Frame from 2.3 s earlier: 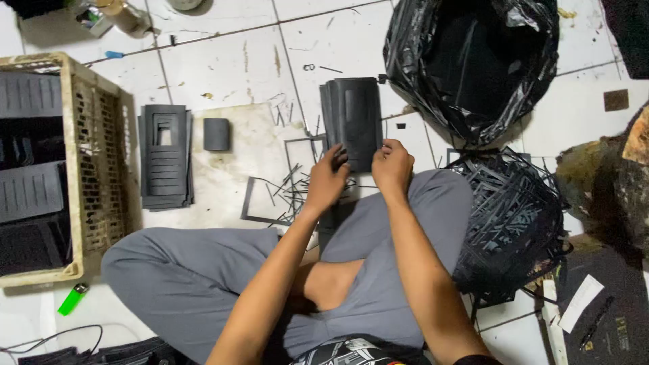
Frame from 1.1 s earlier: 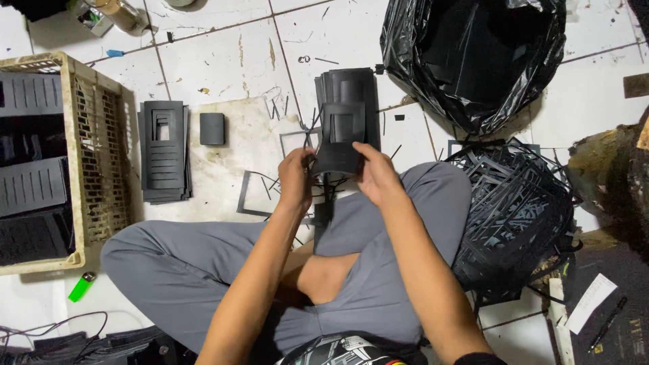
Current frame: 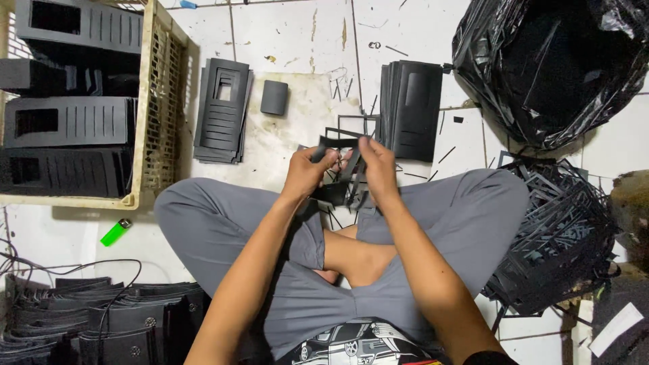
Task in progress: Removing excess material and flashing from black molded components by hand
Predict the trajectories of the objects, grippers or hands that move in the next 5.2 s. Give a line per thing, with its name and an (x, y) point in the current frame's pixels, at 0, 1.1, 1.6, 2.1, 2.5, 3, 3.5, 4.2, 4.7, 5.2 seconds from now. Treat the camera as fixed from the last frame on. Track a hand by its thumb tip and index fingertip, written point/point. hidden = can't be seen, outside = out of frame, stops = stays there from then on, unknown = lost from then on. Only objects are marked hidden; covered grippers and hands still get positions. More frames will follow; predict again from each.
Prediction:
black slotted panel with window: (343, 167) (360, 151) (338, 144) (284, 131) (307, 128) (336, 152) (338, 156) (334, 151) (334, 154) (330, 156)
small black rectangular cutout: (320, 153) (274, 97) stops
thin black edge trim strip: hidden hidden (347, 193) (311, 184) (337, 199) hidden hidden hidden hidden hidden
left hand: (338, 155)/(334, 159) (325, 146)/(321, 141) (339, 154)/(335, 166) (276, 132)/(282, 137) (297, 135)/(308, 140) (332, 147)/(331, 159) (341, 152)/(337, 148) (343, 158)/(338, 157) (338, 154)/(332, 154) (337, 156)/(334, 154)
right hand: (359, 140)/(350, 139) (374, 134)/(369, 115) (357, 139)/(360, 136) (329, 188)/(331, 192) (362, 152)/(346, 150) (347, 161)/(344, 159) (345, 158)/(345, 153) (354, 158)/(351, 159) (348, 155)/(346, 156) (345, 156)/(346, 159)

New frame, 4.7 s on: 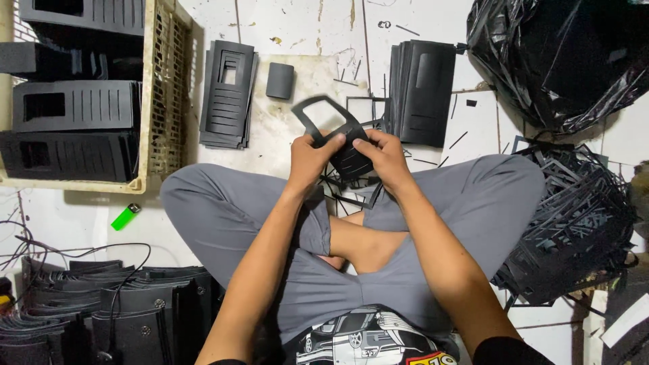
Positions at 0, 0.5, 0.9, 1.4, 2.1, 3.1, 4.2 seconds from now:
black slotted panel with window: (340, 140) (335, 141) (340, 146) (346, 154) (354, 148) (357, 150) (354, 156)
right hand: (354, 141)/(352, 141) (351, 142)/(352, 146) (346, 144)/(345, 142) (347, 147)/(348, 148) (358, 139)/(358, 131) (354, 148)/(355, 139) (350, 152)/(355, 158)

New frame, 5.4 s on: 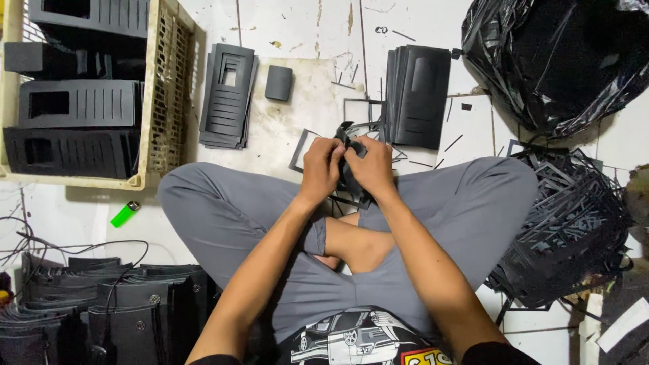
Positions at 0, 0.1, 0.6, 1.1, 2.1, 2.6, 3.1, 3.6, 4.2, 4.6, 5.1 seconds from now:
black slotted panel with window: (351, 159) (350, 157) (349, 161) (349, 157) (349, 156) (351, 157) (350, 157) (350, 156) (340, 146) (341, 148) (340, 142)
left hand: (342, 145)/(344, 149) (338, 145)/(338, 146) (334, 145)/(337, 148) (330, 140)/(334, 144) (345, 153)/(344, 151) (345, 152)/(344, 146) (342, 151)/(342, 153) (342, 151)/(340, 154) (335, 145)/(335, 143) (342, 149)/(339, 147) (337, 142)/(330, 133)

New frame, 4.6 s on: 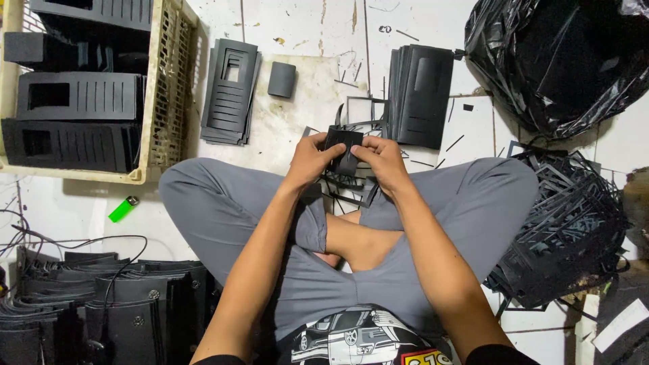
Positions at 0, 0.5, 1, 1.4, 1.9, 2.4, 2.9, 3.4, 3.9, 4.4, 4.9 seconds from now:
left hand: (345, 148)/(342, 145) (341, 140)/(333, 132) (318, 128)/(334, 149) (328, 128)/(330, 145) (321, 132)/(331, 127) (342, 140)/(341, 124) (348, 155)/(350, 146) (349, 159)/(350, 133) (329, 134)/(333, 121) (335, 150)/(331, 123) (336, 146)/(329, 130)
right hand: (354, 149)/(352, 146) (355, 147)/(355, 149) (363, 142)/(363, 124) (355, 140)/(365, 122) (341, 145)/(343, 143) (354, 140)/(355, 140) (357, 147)/(353, 148) (360, 142)/(356, 144) (361, 138)/(360, 133) (349, 140)/(346, 138) (354, 137)/(350, 135)

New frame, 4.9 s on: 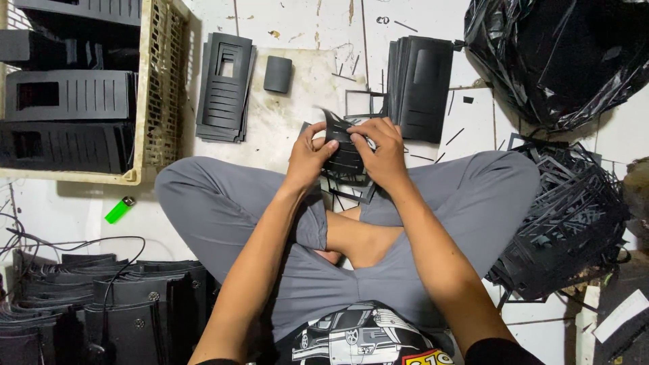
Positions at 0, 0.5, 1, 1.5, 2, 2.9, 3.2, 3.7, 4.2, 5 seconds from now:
black slotted panel with window: (343, 145) (341, 139) (342, 139) (340, 129) (343, 127) (329, 124) (331, 126) (337, 121) (343, 120) (337, 120)
left hand: (334, 144)/(327, 127) (332, 141)/(325, 122) (331, 138)/(323, 119) (335, 147)/(317, 108) (331, 145)/(321, 98) (319, 134)/(305, 120) (321, 130)/(320, 125) (334, 138)/(331, 122) (331, 135)/(337, 121) (320, 131)/(330, 137)
right hand: (352, 134)/(348, 132) (343, 138)/(345, 137) (380, 123)/(376, 122) (343, 140)/(343, 135) (343, 140)/(343, 139) (330, 151)/(328, 147) (360, 132)/(362, 123) (341, 139)/(341, 133) (344, 135)/(344, 136) (339, 139)/(339, 133)

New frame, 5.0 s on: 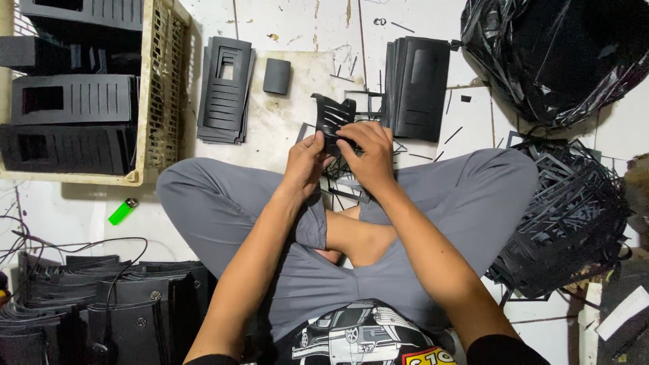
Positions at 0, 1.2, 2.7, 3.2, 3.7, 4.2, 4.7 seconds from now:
black slotted panel with window: (335, 122) (341, 138) (332, 115) (295, 125) (214, 82) stops
left hand: (319, 133)/(329, 139) (333, 145)/(335, 148) (317, 133)/(313, 118) (276, 119)/(282, 125) (199, 105)/(196, 104) (185, 107)/(183, 114) (306, 159)/(296, 137)
right hand: (337, 140)/(337, 134) (362, 126)/(359, 124) (372, 135)/(360, 150) (312, 121)/(309, 121) (233, 110)/(240, 100) (254, 147)/(252, 136) (348, 169)/(368, 143)

